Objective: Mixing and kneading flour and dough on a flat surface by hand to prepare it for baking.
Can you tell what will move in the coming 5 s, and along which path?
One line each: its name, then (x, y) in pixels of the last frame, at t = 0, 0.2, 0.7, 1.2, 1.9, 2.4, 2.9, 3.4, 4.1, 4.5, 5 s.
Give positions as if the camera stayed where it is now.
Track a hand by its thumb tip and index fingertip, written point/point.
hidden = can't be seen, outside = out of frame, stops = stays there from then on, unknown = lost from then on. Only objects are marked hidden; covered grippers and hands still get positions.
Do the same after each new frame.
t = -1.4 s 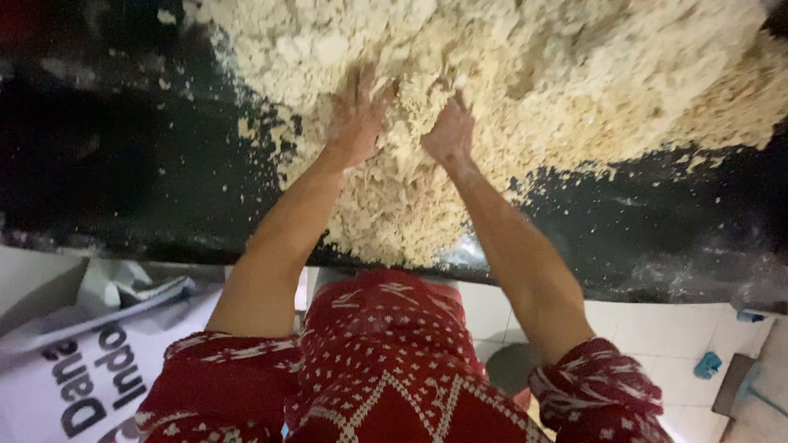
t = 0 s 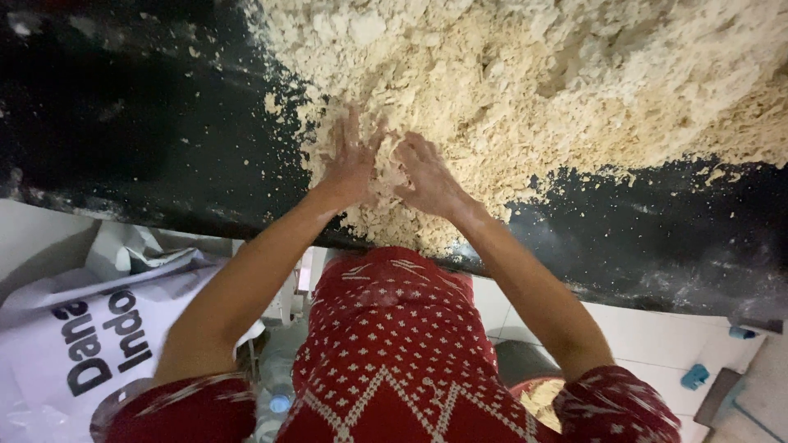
crumbly flour and dough mixture: (406, 129) (405, 128) (406, 117) (423, 121) (452, 125) (459, 126) (448, 131) (435, 137) (421, 129) (419, 135) (397, 126)
left hand: (378, 195)/(376, 115) (355, 173)/(361, 113) (390, 139)/(382, 140) (394, 132)/(395, 135) (428, 142)/(416, 128) (446, 144)/(392, 84) (441, 142)/(412, 137) (404, 149)/(404, 127) (364, 134)/(363, 117) (391, 117)/(369, 113) (362, 145)/(305, 130)
right hand: (394, 185)/(395, 150) (425, 201)/(416, 130) (468, 115)/(462, 87) (468, 126)/(501, 94) (477, 149)/(478, 132) (491, 176)/(524, 177) (459, 148)/(489, 154) (464, 152)/(490, 147) (450, 159)/(477, 164) (455, 155)/(461, 140) (428, 184)/(395, 122)

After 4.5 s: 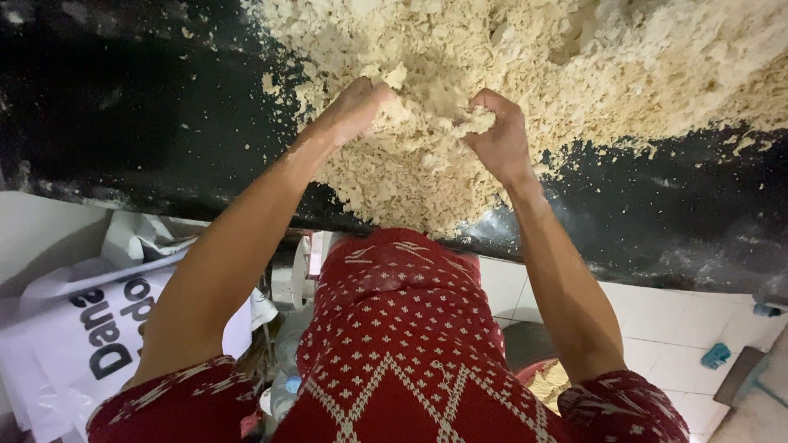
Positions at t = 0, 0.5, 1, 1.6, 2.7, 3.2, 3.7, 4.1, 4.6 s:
crumbly flour and dough mixture: (425, 113) (402, 105) (415, 88) (439, 91) (443, 92) (435, 104) (434, 70) (425, 51) (433, 84)
left hand: (395, 95)/(373, 92) (366, 126)/(308, 113) (387, 91)/(357, 110) (392, 107)/(368, 107) (349, 155)/(350, 181) (409, 131)/(372, 139) (398, 68)/(383, 54) (418, 112)/(388, 57) (424, 68)/(397, 80)
right hand: (464, 133)/(469, 117) (435, 165)/(400, 100) (421, 113)/(447, 71) (449, 85)/(469, 96) (483, 182)/(480, 189) (451, 128)/(459, 149) (433, 101)/(458, 97) (420, 143)/(428, 61) (460, 122)/(481, 66)

